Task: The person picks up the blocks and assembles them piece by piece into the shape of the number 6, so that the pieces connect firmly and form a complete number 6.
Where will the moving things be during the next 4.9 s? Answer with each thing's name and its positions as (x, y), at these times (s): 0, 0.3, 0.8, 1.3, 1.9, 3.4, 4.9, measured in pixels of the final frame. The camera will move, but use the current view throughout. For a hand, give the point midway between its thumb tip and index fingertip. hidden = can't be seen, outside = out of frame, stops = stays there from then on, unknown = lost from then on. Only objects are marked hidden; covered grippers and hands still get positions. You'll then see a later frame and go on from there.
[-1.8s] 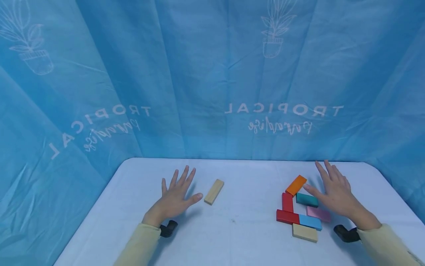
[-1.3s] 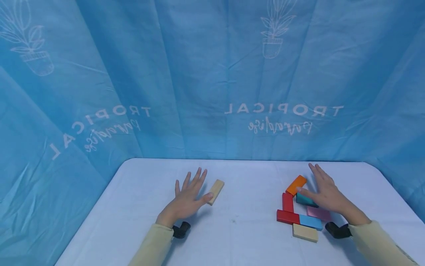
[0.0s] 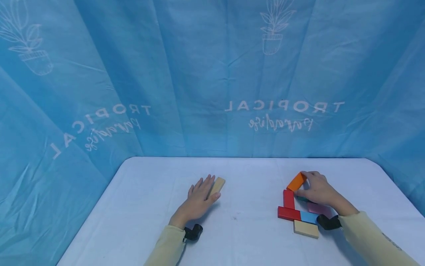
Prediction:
orange block: (297, 182) (296, 181) (295, 181) (296, 181) (296, 176) (269, 170) (246, 170)
right hand: (293, 183) (293, 182) (292, 182) (293, 183) (292, 178) (267, 170) (243, 170)

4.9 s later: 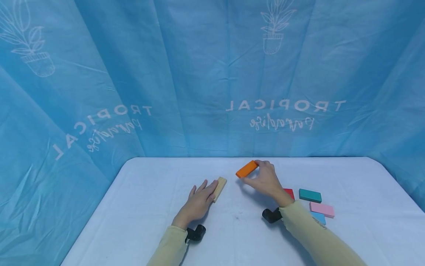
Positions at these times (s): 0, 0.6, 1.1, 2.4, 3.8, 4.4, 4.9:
orange block: (247, 169) (239, 169) (234, 170) stops
right hand: (244, 170) (236, 170) (230, 170) (228, 169) (228, 167) (235, 166) (248, 170)

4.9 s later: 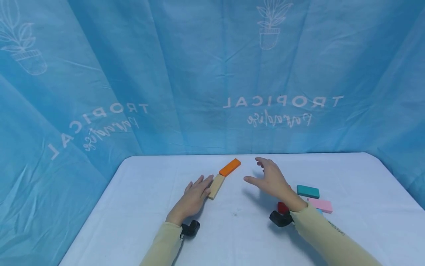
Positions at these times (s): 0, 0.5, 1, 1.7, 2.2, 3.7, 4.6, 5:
red block: (287, 193) (287, 193) (287, 193) (287, 194) (287, 191) (271, 193) (248, 199) (239, 202)
left hand: (207, 182) (208, 177) (213, 172) (216, 173) (217, 173) unknown
right hand: (246, 167) (262, 175) (274, 186) (280, 195) (280, 191) (263, 192) (241, 198) (230, 201)

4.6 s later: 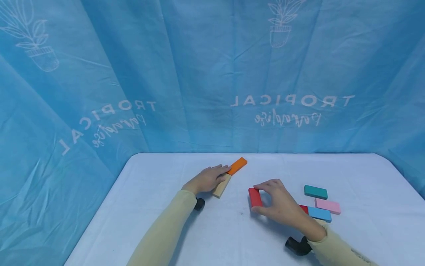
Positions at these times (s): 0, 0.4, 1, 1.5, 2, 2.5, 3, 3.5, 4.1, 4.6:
red block: (255, 198) (246, 201) (237, 203) (229, 207) (221, 207) (217, 206) stops
right hand: (248, 198) (237, 200) (228, 202) (221, 206) (213, 206) (209, 206) stops

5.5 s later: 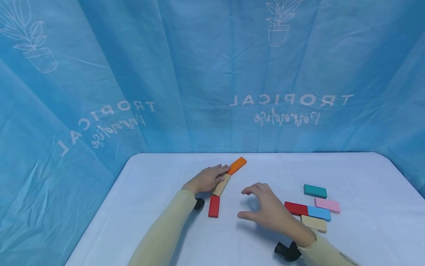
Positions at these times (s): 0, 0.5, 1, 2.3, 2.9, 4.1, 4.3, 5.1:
dark red block: (296, 209) (296, 209) (296, 209) (292, 209) (291, 207) (283, 206) (280, 208) (264, 212)
right hand: (234, 203) (256, 202) (278, 205) (286, 209) (286, 207) (277, 208) (273, 208) (259, 213)

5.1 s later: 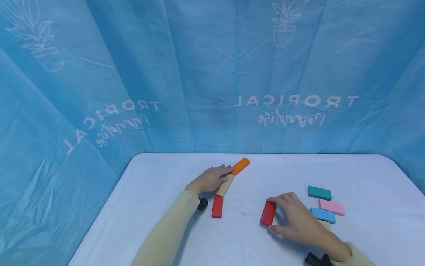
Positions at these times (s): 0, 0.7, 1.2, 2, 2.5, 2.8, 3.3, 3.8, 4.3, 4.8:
dark red block: (268, 213) (256, 215) (247, 220) (232, 228) (226, 231) (224, 232) (222, 233) (221, 232) (223, 232) (225, 230)
right hand: (262, 214) (250, 215) (242, 220) (226, 227) (221, 230) (218, 230) stops

